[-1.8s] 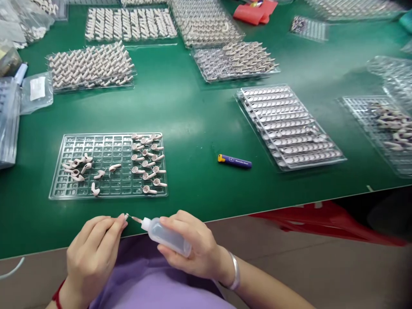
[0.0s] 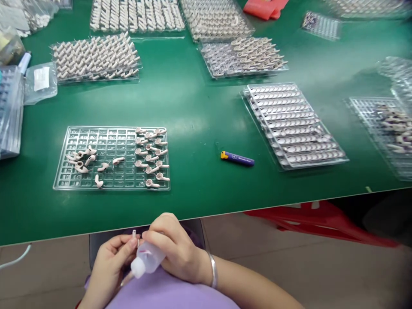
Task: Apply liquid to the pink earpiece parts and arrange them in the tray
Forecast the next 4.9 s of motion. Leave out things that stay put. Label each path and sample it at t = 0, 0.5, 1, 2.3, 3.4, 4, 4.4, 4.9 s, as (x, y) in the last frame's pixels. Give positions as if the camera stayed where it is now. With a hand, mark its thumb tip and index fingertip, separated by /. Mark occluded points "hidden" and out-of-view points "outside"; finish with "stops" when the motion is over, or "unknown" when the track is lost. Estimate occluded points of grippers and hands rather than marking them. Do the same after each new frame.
translucent squeeze bottle with needle tip: (148, 257) (149, 255) (149, 252) (191, 206) (192, 205) (168, 221) (164, 224) (164, 224)
pink earpiece shell: (135, 235) (137, 232) hidden (140, 175) stops
pink earpiece shell: (118, 160) (118, 160) (118, 160) (118, 160) (120, 162) (124, 204) stops
right hand: (150, 243)/(140, 237) (151, 240)/(143, 236) (154, 237)/(144, 236) (172, 208)/(181, 200) (172, 208)/(181, 198) (162, 233)/(163, 208) (159, 232)/(156, 209) (159, 232)/(157, 208)

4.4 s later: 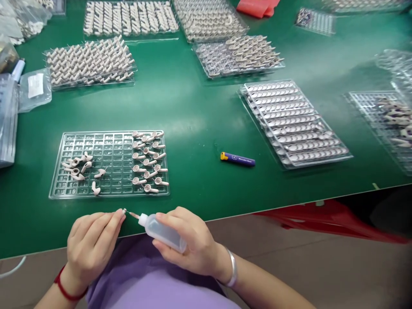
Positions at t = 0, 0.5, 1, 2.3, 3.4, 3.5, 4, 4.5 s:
translucent squeeze bottle with needle tip: (164, 233) (164, 233) (159, 258) (147, 264) (188, 221) (189, 214) (182, 212) (182, 209)
pink earpiece shell: (123, 211) (124, 212) (130, 245) (137, 240) (132, 243) (132, 238) (127, 190) (128, 190)
left hand: (116, 220)/(123, 216) (116, 219)/(123, 215) (129, 252)/(132, 241) (140, 243)/(144, 246) (131, 250)/(135, 243) (132, 246)/(135, 238) (119, 193)/(127, 191) (104, 181)/(106, 177)
right hand: (159, 241)/(155, 217) (159, 240)/(155, 217) (154, 252)/(150, 235) (152, 250)/(144, 247) (170, 226)/(179, 216) (172, 219)/(179, 209) (169, 214)/(172, 203) (170, 211)/(174, 202)

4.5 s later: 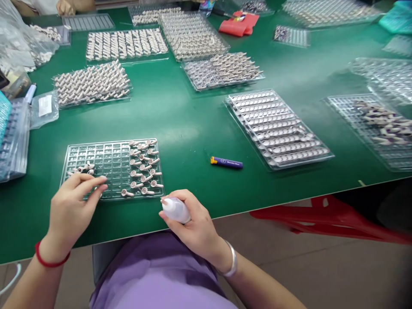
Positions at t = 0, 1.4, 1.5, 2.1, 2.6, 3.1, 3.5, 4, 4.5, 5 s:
translucent squeeze bottle with needle tip: (176, 210) (159, 236) (158, 236) (158, 236) (161, 238) (146, 264) (144, 260) (144, 260) (144, 257) (178, 213)
pink earpiece shell: (102, 180) (121, 218) (122, 217) (122, 217) (125, 235) (131, 244) (133, 242) (133, 241) (134, 240) (120, 194)
left hand: (107, 186)/(109, 183) (114, 226)/(119, 217) (114, 226)/(119, 217) (115, 227)/(120, 218) (125, 241)/(126, 234) (136, 248)/(137, 254) (136, 244)/(140, 251) (140, 248)/(139, 248) (139, 244)/(140, 244) (119, 199)/(121, 196)
right hand: (165, 213)/(168, 204) (156, 246)/(153, 222) (156, 246)/(152, 222) (155, 246)/(150, 221) (155, 246)/(153, 217) (148, 251)/(140, 245) (149, 246)/(139, 245) (148, 246)/(140, 245) (149, 244)/(140, 243) (163, 219)/(170, 208)

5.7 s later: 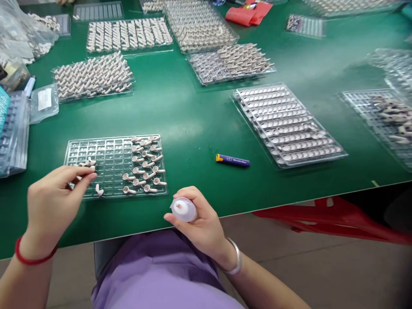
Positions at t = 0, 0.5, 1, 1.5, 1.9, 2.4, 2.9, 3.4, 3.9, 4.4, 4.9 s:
translucent squeeze bottle with needle tip: (184, 209) (179, 205) (156, 231) (155, 232) (155, 232) (159, 247) (145, 262) (145, 261) (144, 260) (167, 234) (176, 210)
pink earpiece shell: (99, 190) (97, 188) (119, 216) (120, 216) (120, 216) (123, 242) (134, 241) (134, 241) (134, 240) (133, 246) (124, 198)
left hand: (95, 176)/(96, 176) (99, 190)/(94, 195) (113, 224)/(118, 217) (114, 223)/(120, 217) (114, 223)/(118, 217) (121, 247)/(123, 238) (136, 244)/(140, 249) (136, 243)/(140, 247) (138, 243)/(139, 243) (135, 251)/(136, 247) (120, 203)/(126, 199)
right hand: (167, 214)/(175, 204) (167, 215)/(170, 199) (152, 240)/(147, 216) (153, 241)/(146, 216) (153, 241)/(146, 216) (152, 247)/(148, 226) (150, 243)/(141, 244) (149, 243)/(142, 244) (150, 242)/(141, 244) (152, 237)/(155, 226) (164, 212)/(166, 201)

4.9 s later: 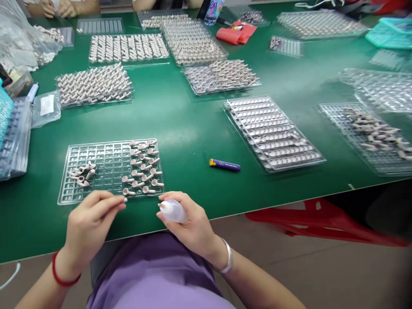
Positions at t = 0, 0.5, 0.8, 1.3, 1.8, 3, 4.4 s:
translucent squeeze bottle with needle tip: (174, 211) (177, 209) (178, 210) (177, 209) (177, 208) (159, 230) (145, 260)
pink earpiece shell: (124, 200) (128, 168) stops
pink earpiece shell: (90, 173) (90, 173) (90, 173) (90, 168) (93, 168) (123, 215) (134, 243)
left hand: (120, 204)/(126, 200) (122, 168)/(125, 170) (89, 159)/(85, 162) (98, 162)/(84, 169) (98, 164)/(92, 168) (118, 222)/(123, 214) (135, 245)/(140, 252)
right hand: (162, 214)/(164, 203) (164, 212)/(167, 203) (164, 211)/(168, 205) (163, 211)/(167, 205) (162, 210)/(167, 203) (156, 239)/(153, 216) (150, 244)/(140, 245)

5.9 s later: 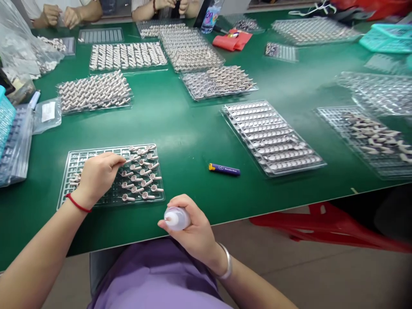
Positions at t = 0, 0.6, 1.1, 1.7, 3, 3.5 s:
translucent squeeze bottle with needle tip: (177, 219) (177, 218) (176, 217) (176, 215) (172, 212) (157, 237)
pink earpiece shell: hidden (84, 172) (87, 173) (107, 182) (110, 193) (121, 222)
left hand: (122, 161)/(125, 164) (86, 166)/(79, 171) (94, 169)/(82, 178) (103, 185)/(103, 186) (108, 199)/(110, 195) (112, 233)/(121, 224)
right hand: (161, 221)/(169, 212) (160, 220)/(169, 213) (160, 219)/(169, 212) (161, 219)/(169, 210) (164, 223)/(168, 202) (155, 246)/(151, 224)

